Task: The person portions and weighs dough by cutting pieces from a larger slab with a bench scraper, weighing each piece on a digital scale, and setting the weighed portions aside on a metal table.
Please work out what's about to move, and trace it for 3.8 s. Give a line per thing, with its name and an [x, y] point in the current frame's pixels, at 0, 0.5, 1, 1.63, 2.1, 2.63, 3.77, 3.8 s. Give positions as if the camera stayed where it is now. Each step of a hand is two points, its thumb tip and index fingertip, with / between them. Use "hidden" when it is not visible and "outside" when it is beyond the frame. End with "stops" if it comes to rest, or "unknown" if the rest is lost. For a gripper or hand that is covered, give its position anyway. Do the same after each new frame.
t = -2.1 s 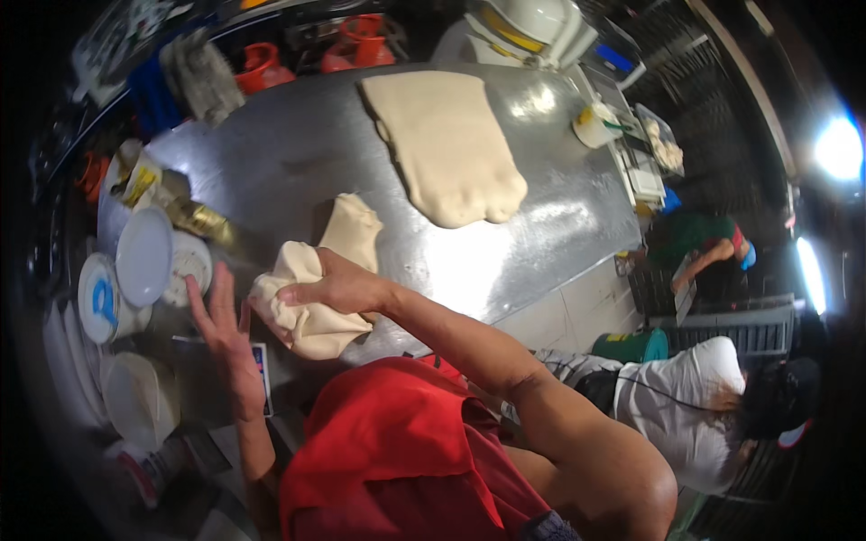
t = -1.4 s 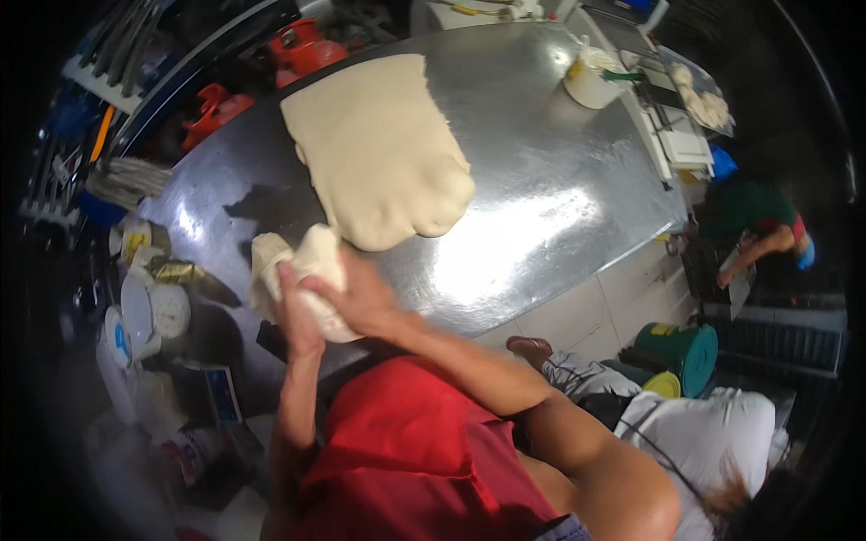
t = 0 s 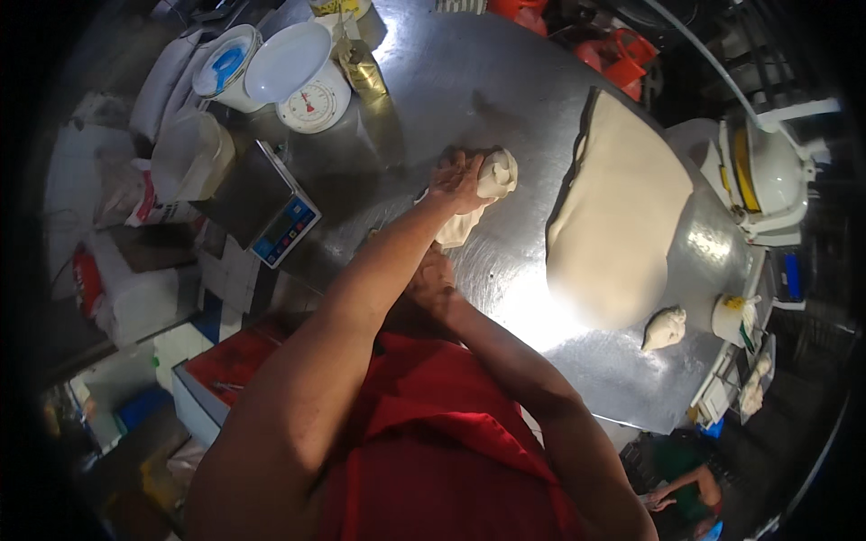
bench scraper: hidden [476, 309] [448, 201] [448, 178] [463, 232] [500, 324] [428, 234] [434, 234]
lump of dough: [487, 183] [494, 187] [473, 194] [469, 178] [469, 178] [490, 186] [459, 223] [467, 221]
lump of dough: hidden hidden hidden [373, 196] [252, 182] stops
left hand: [493, 201]/[476, 154] [479, 222]/[460, 176] [445, 240]/[431, 216] [379, 228]/[359, 192] [255, 185]/[234, 162] [489, 209]/[480, 162] [422, 255]/[419, 244] [421, 254]/[418, 242]
right hand: [409, 267]/[413, 250] [485, 315]/[493, 311] [463, 231]/[471, 217] [461, 194]/[469, 175] [469, 233]/[476, 213] [498, 331]/[502, 324] [444, 253]/[457, 236] [446, 251]/[460, 232]

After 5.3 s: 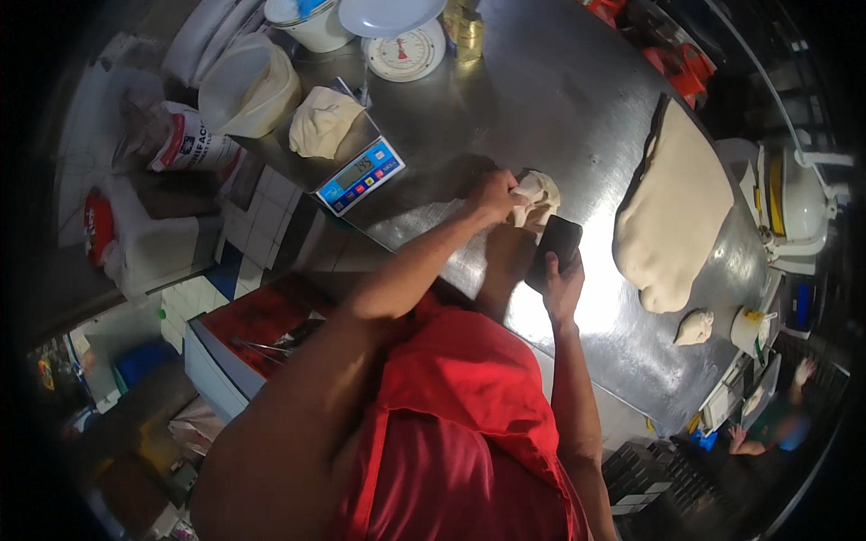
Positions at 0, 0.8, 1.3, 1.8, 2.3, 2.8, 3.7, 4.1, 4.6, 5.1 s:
bench scraper: [558, 249] [513, 221] [507, 254] [507, 254] [507, 254] [510, 254] [516, 255] [539, 314] [604, 346] [633, 258]
lump of dough: [536, 197] [536, 205] [536, 205] [536, 205] [536, 205] [536, 205] [535, 206] [576, 247] [608, 266] [562, 276]
lump of dough: [325, 122] [325, 122] [320, 120] [283, 116] [447, 102] [599, 242] [684, 383] stops
left hand: [525, 198]/[513, 187] [464, 179]/[467, 163] [317, 121]/[302, 96] [270, 96]/[277, 90] [390, 89]/[402, 75] [569, 159]/[572, 167] [529, 223]/[546, 181] [577, 263]/[587, 234] [629, 252]/[613, 212] [576, 271]/[579, 249]
right hand: [554, 250]/[562, 243] [511, 235]/[517, 227] [404, 188]/[405, 170] [340, 160]/[346, 155] [455, 97]/[471, 97] [614, 243]/[617, 213] [499, 267]/[519, 241] [534, 320]/[538, 302] [593, 348]/[599, 335] [628, 264]/[638, 260]

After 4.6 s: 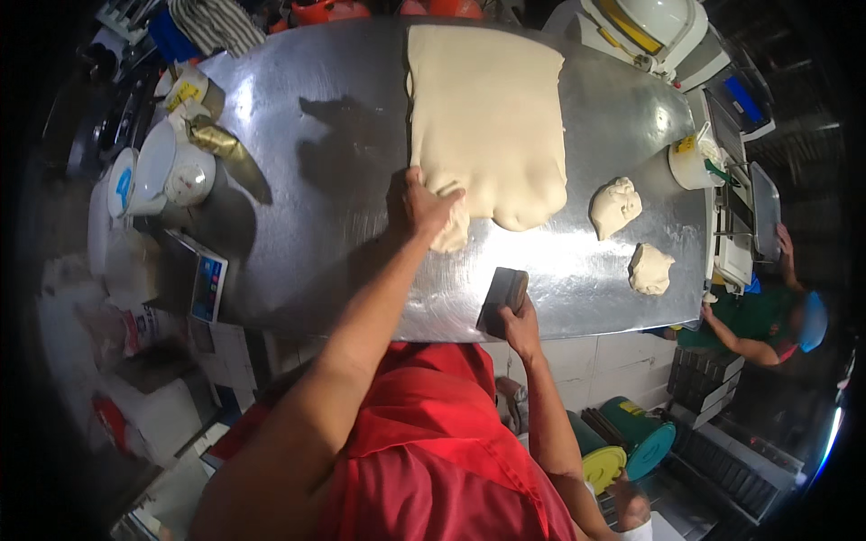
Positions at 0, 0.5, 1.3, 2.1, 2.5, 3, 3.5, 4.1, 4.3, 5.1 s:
bench scraper: [506, 298] [416, 201] [457, 249] [440, 271] [420, 273] [418, 277] [424, 315] [421, 171] [416, 190] [472, 265]
lump of dough: [448, 220] [402, 262] [315, 251] [177, 266] [168, 274] stops
left hand: [462, 192]/[421, 169] [413, 248]/[405, 226] [332, 249]/[303, 210] [184, 260]/[155, 245] [300, 283]/[298, 277] [373, 325]/[372, 319] [378, 222]/[375, 220] [420, 204]/[413, 202] [404, 205]/[399, 200] [157, 267]/[152, 260]
right hand: [504, 306]/[507, 288] [437, 207]/[445, 195] [471, 256]/[476, 242] [446, 279]/[460, 274] [429, 276]/[436, 269] [427, 286]/[437, 280] [434, 316]/[437, 327] [438, 200]/[448, 187] [431, 215]/[443, 199] [482, 285]/[489, 279]

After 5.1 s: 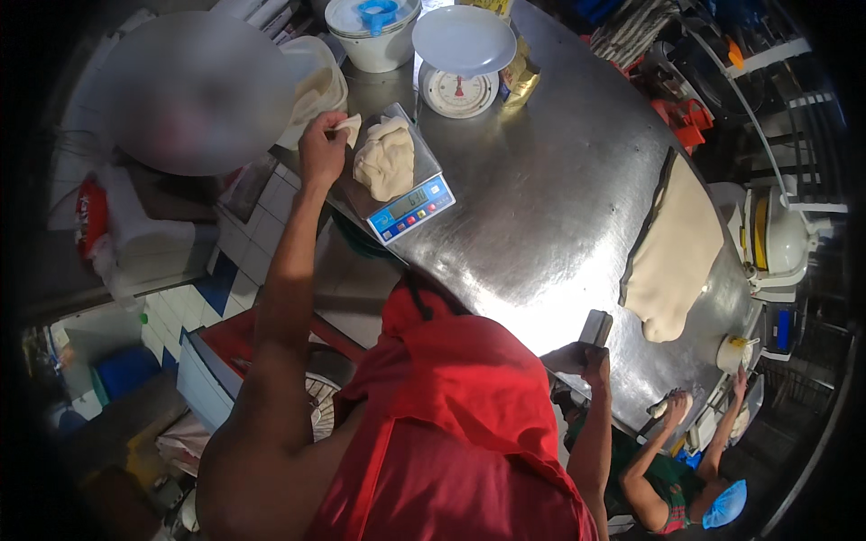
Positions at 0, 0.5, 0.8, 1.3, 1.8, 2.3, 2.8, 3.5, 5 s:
bench scraper: [594, 335] [590, 338] [590, 338] [618, 351] [617, 306] [599, 343] [601, 345] [593, 349] [598, 321]
left hand: [344, 128]/[343, 115] [413, 144]/[411, 134] [600, 267]/[599, 259] [614, 284]/[607, 276] [595, 294]/[593, 289] [389, 135]/[389, 110] [399, 120]/[387, 100] [606, 298]/[605, 289] [397, 141]/[394, 127]
right hand: [585, 351]/[589, 349] [576, 354]/[582, 352] [587, 350]/[589, 348] [607, 365]/[611, 362] [612, 320]/[619, 308] [589, 351]/[592, 354] [583, 360]/[584, 357] [583, 360]/[587, 357] [587, 340]/[588, 340]

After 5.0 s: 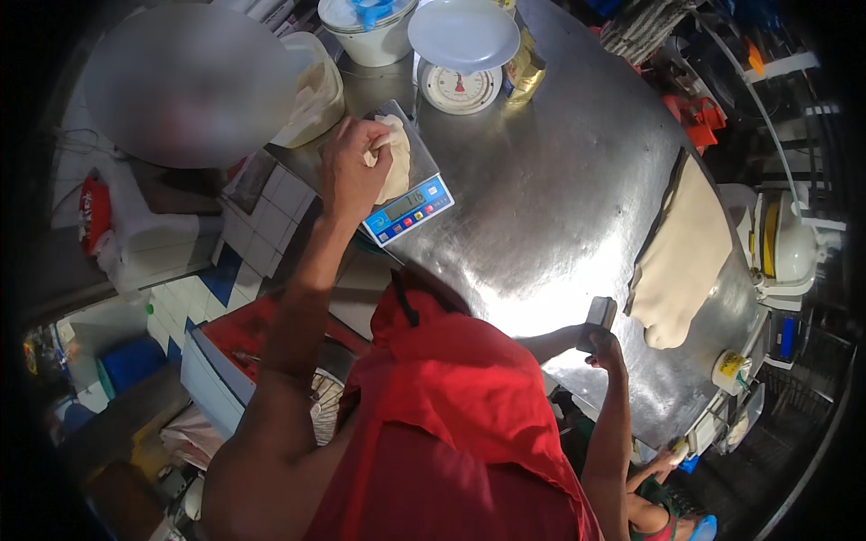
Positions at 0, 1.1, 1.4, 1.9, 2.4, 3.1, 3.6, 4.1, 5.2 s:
bench scraper: [598, 322] [576, 308] [579, 311] [587, 315] [596, 319] [596, 319] [596, 319] [596, 319] [688, 321]
lump of dough: [390, 157] [390, 157] [390, 157] [377, 145] [343, 180] [632, 300] [679, 333] [716, 344] [716, 344]
left hand: [385, 144]/[381, 130] [623, 291]/[649, 283] [437, 147]/[369, 100] [384, 147]/[352, 124] [354, 176]/[358, 158] [683, 347]/[689, 300] [722, 349]/[715, 322] [645, 353]/[645, 336] [641, 277]/[629, 253]
right hand: [587, 340]/[588, 339] [577, 323]/[583, 323] [579, 327]/[586, 320] [437, 203]/[430, 178] [421, 196]/[425, 196] [690, 325]/[672, 286] [723, 413]/[732, 387] [679, 346]/[678, 344] [687, 325]/[692, 315]

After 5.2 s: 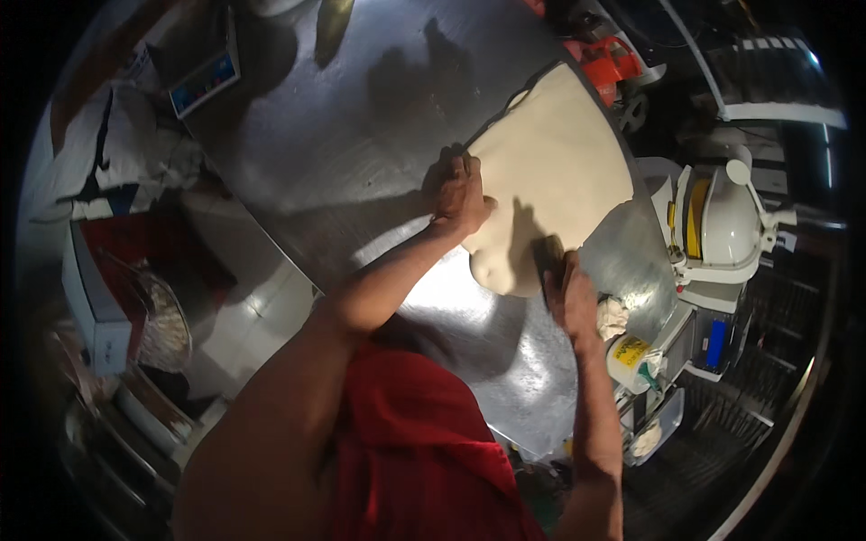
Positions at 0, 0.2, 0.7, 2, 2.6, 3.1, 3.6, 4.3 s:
bench scraper: [549, 262] [485, 146] [565, 280] [525, 301] [435, 354] [454, 351] [511, 172] [348, 125]
thick strip of dough: hidden hidden [508, 261] [482, 229] [400, 332] [415, 328] [402, 148] [402, 120]
left hand: [489, 197]/[473, 162] [497, 217]/[483, 198] [453, 250]/[453, 222] [460, 240]/[471, 215] [395, 352]/[412, 302] [403, 345]/[408, 307] [377, 176]/[378, 96] [325, 169]/[325, 133]
right hand: [550, 272]/[562, 261] [510, 164]/[512, 150] [568, 281]/[573, 288] [522, 288]/[514, 275] [448, 343]/[433, 328] [455, 336]/[449, 328] [515, 154]/[522, 160] [352, 146]/[368, 127]

